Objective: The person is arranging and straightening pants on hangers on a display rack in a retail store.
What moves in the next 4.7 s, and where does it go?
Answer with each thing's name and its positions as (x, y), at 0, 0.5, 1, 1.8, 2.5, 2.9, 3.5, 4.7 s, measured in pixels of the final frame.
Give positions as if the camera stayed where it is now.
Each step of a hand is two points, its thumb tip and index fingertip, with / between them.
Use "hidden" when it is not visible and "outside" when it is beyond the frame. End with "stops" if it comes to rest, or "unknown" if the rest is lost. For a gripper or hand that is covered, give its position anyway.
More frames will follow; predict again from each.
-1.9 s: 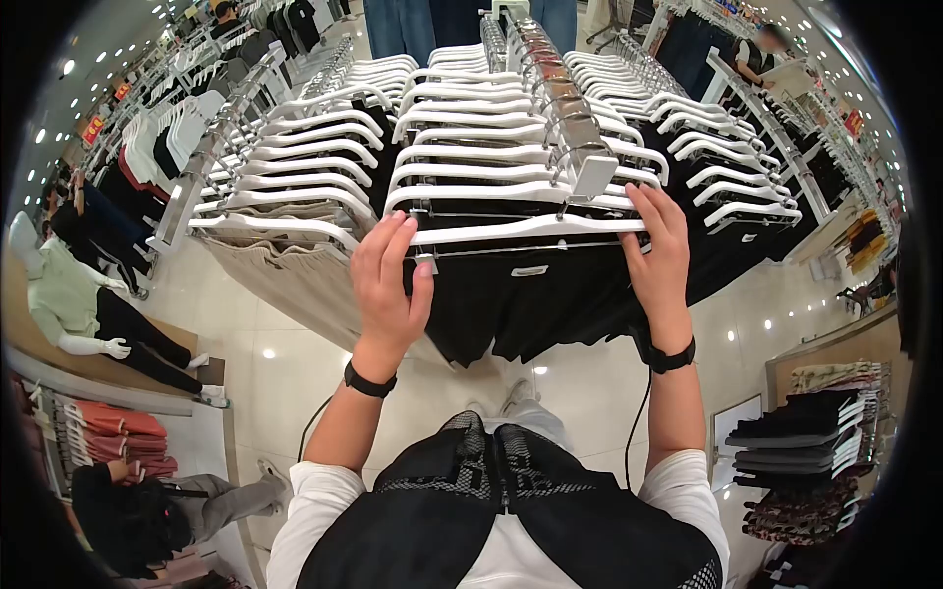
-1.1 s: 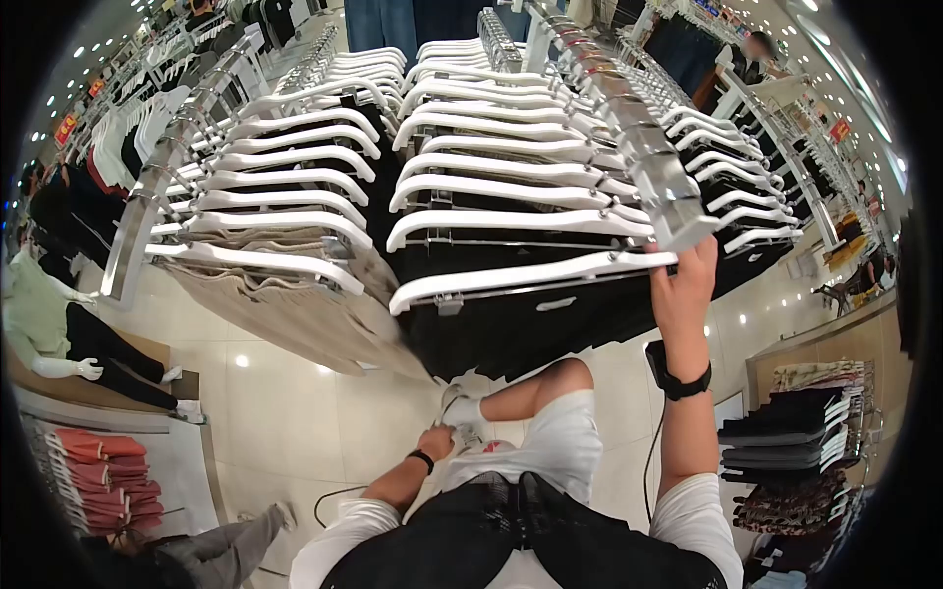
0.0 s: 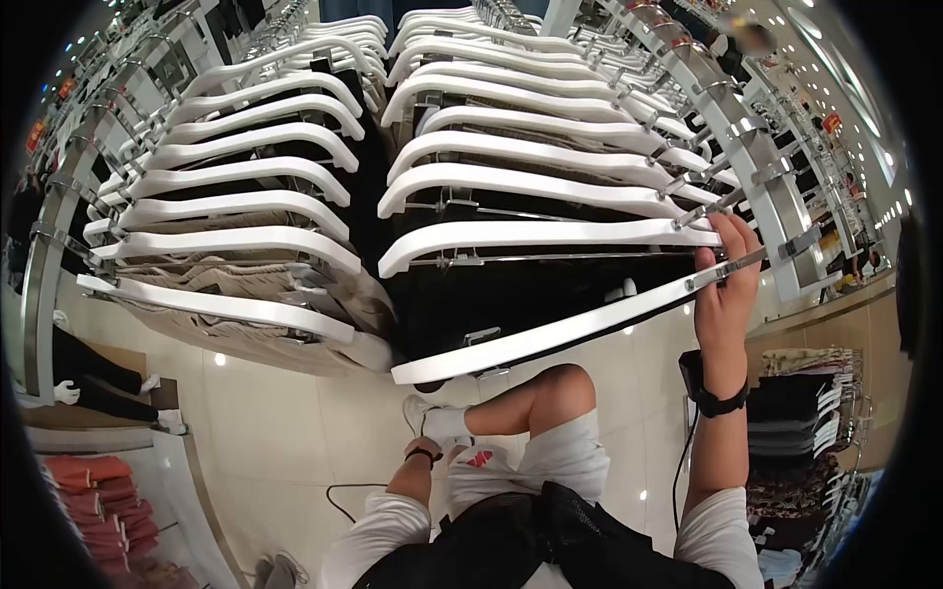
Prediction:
black pants on white hanger: (545, 346) (561, 350) (564, 355) (569, 357) (564, 364) (556, 366) (580, 337) (696, 355)
black pants on white hanger: (560, 250) (570, 254) (576, 257) (578, 261) (572, 260) (565, 258) (594, 254) (620, 261)
left hand: (436, 449)/(433, 450) (436, 446)/(434, 441) (435, 452)/(431, 452) (434, 449)/(433, 440) (422, 454)/(419, 454) (426, 449)/(427, 445) (451, 420)/(443, 411) (558, 278)/(606, 227)
right hand: (698, 248)/(707, 218) (700, 240)/(705, 212) (699, 243)/(702, 214) (693, 245)/(702, 219) (697, 241)/(700, 212) (691, 238)/(696, 211) (693, 254)/(707, 216) (766, 315)/(768, 268)

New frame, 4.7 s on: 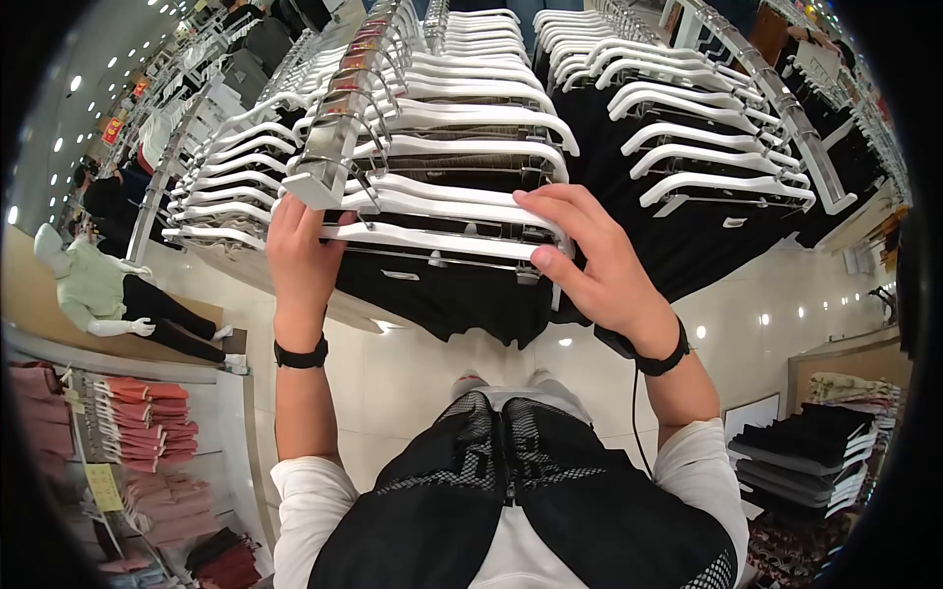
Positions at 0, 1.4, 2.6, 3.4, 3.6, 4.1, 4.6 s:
black pants on white hanger: (420, 211) (440, 206) (430, 218) (423, 219) (422, 217) (430, 219) (436, 237)
left hand: (333, 219)/(333, 186) (354, 203)/(346, 167) (332, 218)/(347, 180) (351, 214)/(356, 156) (355, 209)/(361, 155) (359, 201)/(354, 151) (351, 204)/(353, 148)
right hand: (532, 255)/(523, 197) (502, 187)/(512, 151) (573, 190)/(552, 160) (548, 154)/(529, 141) (551, 158)/(531, 148) (534, 138)/(522, 114) (568, 120)/(536, 113)

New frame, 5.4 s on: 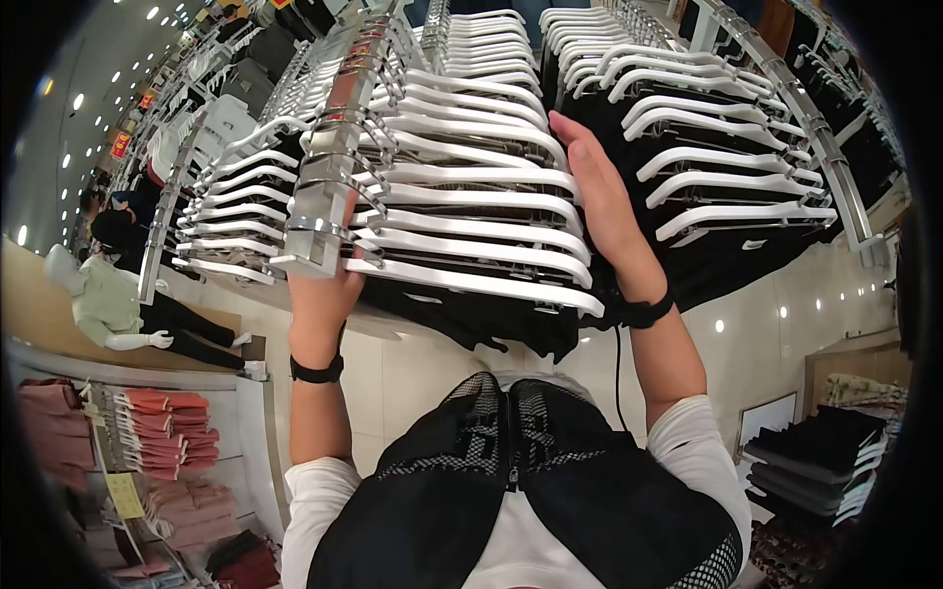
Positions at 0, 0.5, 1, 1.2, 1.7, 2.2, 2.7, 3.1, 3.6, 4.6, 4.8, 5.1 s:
black pants on white hanger: (442, 302) (448, 312) (410, 309) stops
black pants on white hanger: (442, 250) (425, 226) stops
beige pants on white hanger: (228, 280) (228, 280) (228, 280) (228, 280) (228, 280) (228, 280) (222, 287) (270, 282) (225, 285) (251, 288) (259, 289) (264, 287)
left hand: (352, 246)/(358, 189) (350, 272)/(338, 228) (261, 282)/(235, 256) (258, 291)/(238, 267) (212, 306)/(195, 291) (190, 271)/(164, 264) (162, 273)/(184, 255) (161, 276)/(173, 239) (166, 276)/(178, 237) (162, 251)/(187, 223) (163, 244)/(187, 220) (168, 225)/(185, 198)
right hand: (573, 139)/(550, 119) (554, 312)/(553, 239) (521, 415)/(529, 368) (397, 413)/(398, 371) (302, 359)/(298, 329) (245, 307)/(232, 263) (251, 261)/(248, 220) (253, 264)/(257, 230) (257, 267)/(260, 240) (234, 266)/(224, 224) (246, 261)/(236, 219) (248, 266)/(244, 226)

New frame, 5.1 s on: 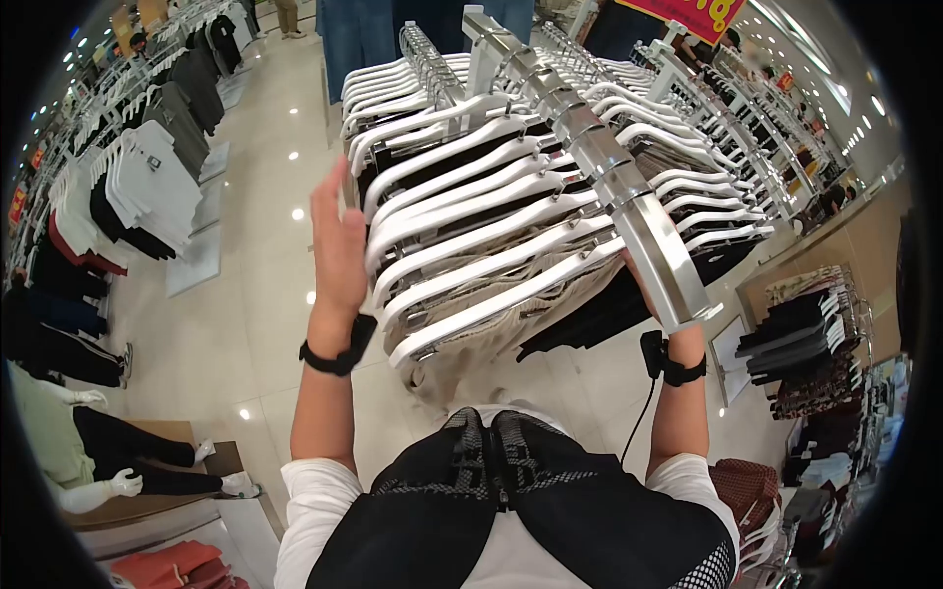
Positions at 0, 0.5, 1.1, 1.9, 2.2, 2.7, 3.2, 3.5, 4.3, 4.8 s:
beige pants on white hanger: (508, 317) (515, 315) (517, 308) (568, 294) (568, 294) (568, 294) (568, 294) (568, 294) hidden hidden
left hand: (352, 204)/(350, 161) (353, 313)/(375, 234) (420, 338)/(415, 267) (508, 316)/(502, 308) (639, 329)/(644, 334) (720, 300)/(722, 302) (740, 270)/(725, 273) (734, 258)/(747, 243) (775, 233)/(781, 213) (786, 204)/(774, 180)
right hand: (623, 256)/(644, 202) (633, 245)/(645, 224) (638, 264)/(661, 236) (693, 280)/(699, 250) (732, 291)/(736, 270) (758, 293)/(758, 283) (772, 256)/(770, 251) (768, 240)/(767, 236) (787, 225)/(786, 205) (785, 169)/(775, 155)

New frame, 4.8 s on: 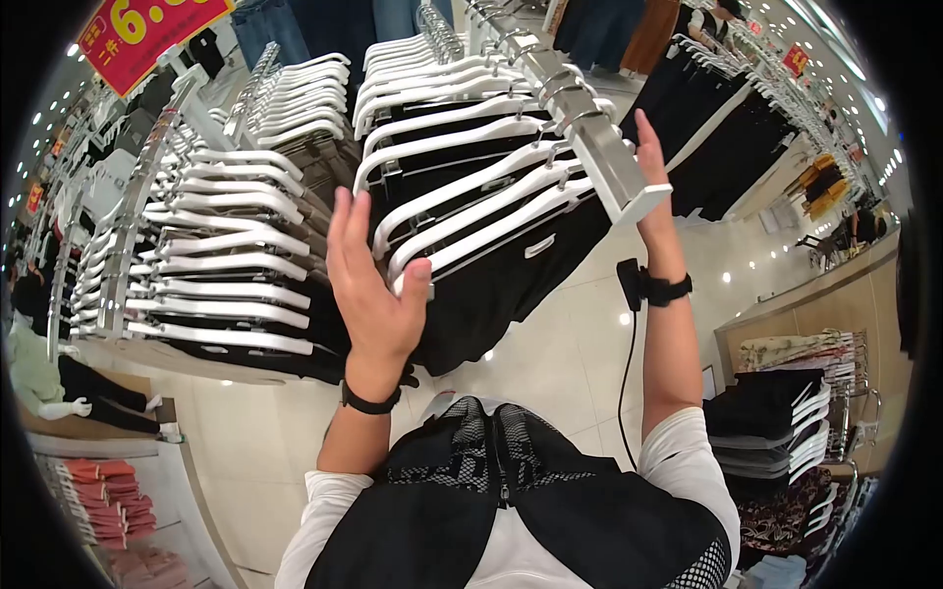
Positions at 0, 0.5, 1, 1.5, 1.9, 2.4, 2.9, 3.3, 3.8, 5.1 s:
black pants on white hanger: (523, 258) (527, 249) (529, 240) (549, 244) (558, 243) (546, 250) (524, 257) (525, 255) (527, 244) (603, 260)
black pants on white hanger: (508, 199) (516, 201) (504, 198) (504, 198) (504, 198) (504, 198) (504, 198) (504, 198) (504, 198) (538, 192)
left hand: (430, 257)/(357, 194) (392, 197)/(372, 161) (383, 201)/(361, 163) (512, 230)/(478, 194) (511, 230)/(475, 204) (521, 235)/(484, 198) (449, 247)/(435, 199) (403, 254)/(366, 212) (423, 248)/(382, 205) (559, 210)/(542, 195)
right hand: (646, 143)/(638, 116) (661, 138)/(632, 125) (657, 115)/(631, 94) (639, 123)/(605, 92) (638, 122)/(601, 97) (660, 131)/(603, 110) (695, 153)/(639, 116) (646, 210)/(644, 153) (633, 193)/(628, 144) (677, 209)/(636, 171)

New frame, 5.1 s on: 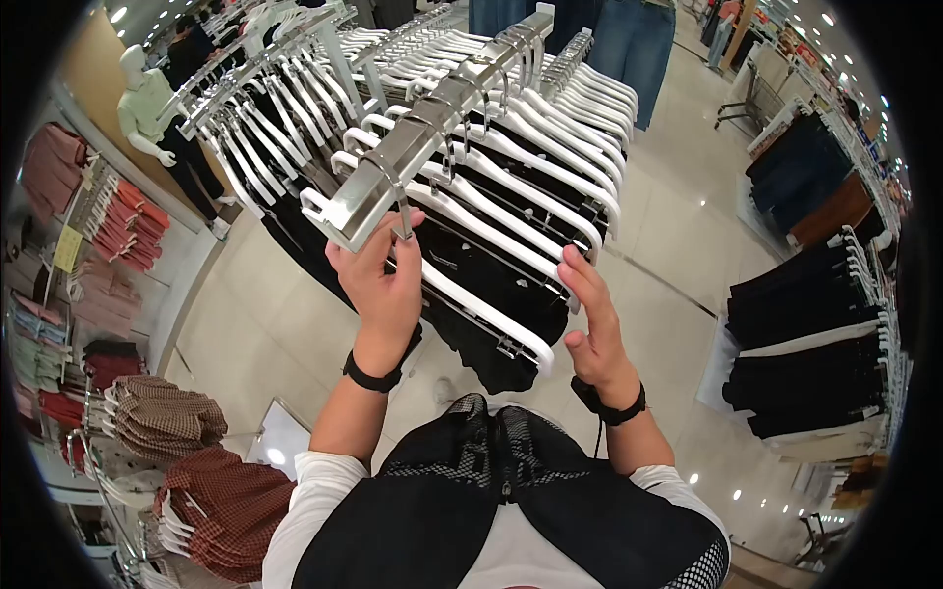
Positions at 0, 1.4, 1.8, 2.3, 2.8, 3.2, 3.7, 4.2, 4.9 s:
black pants on white hanger: (449, 317) (423, 289) (456, 298) (476, 323) (476, 320) (454, 306) (450, 278) (460, 284) (463, 296)
black pants on white hanger: (471, 228) (470, 243) (479, 249) (491, 257) (482, 252) (474, 251) stops
left hand: (408, 233)/(410, 215) (425, 242)/(419, 192) (423, 220)/(424, 182) (415, 227)/(411, 191) (414, 231)/(414, 196) (410, 232)/(411, 193) (444, 237)/(433, 193) (410, 220)/(401, 176) (414, 209)/(395, 187)
right hand: (565, 337)/(560, 266) (558, 332)/(547, 288) (625, 299)/(625, 270) (573, 288)/(572, 264) (566, 301)/(563, 270) (594, 272)/(605, 216) (595, 250)/(627, 214) (644, 229)/(648, 194) (592, 219)/(591, 180)

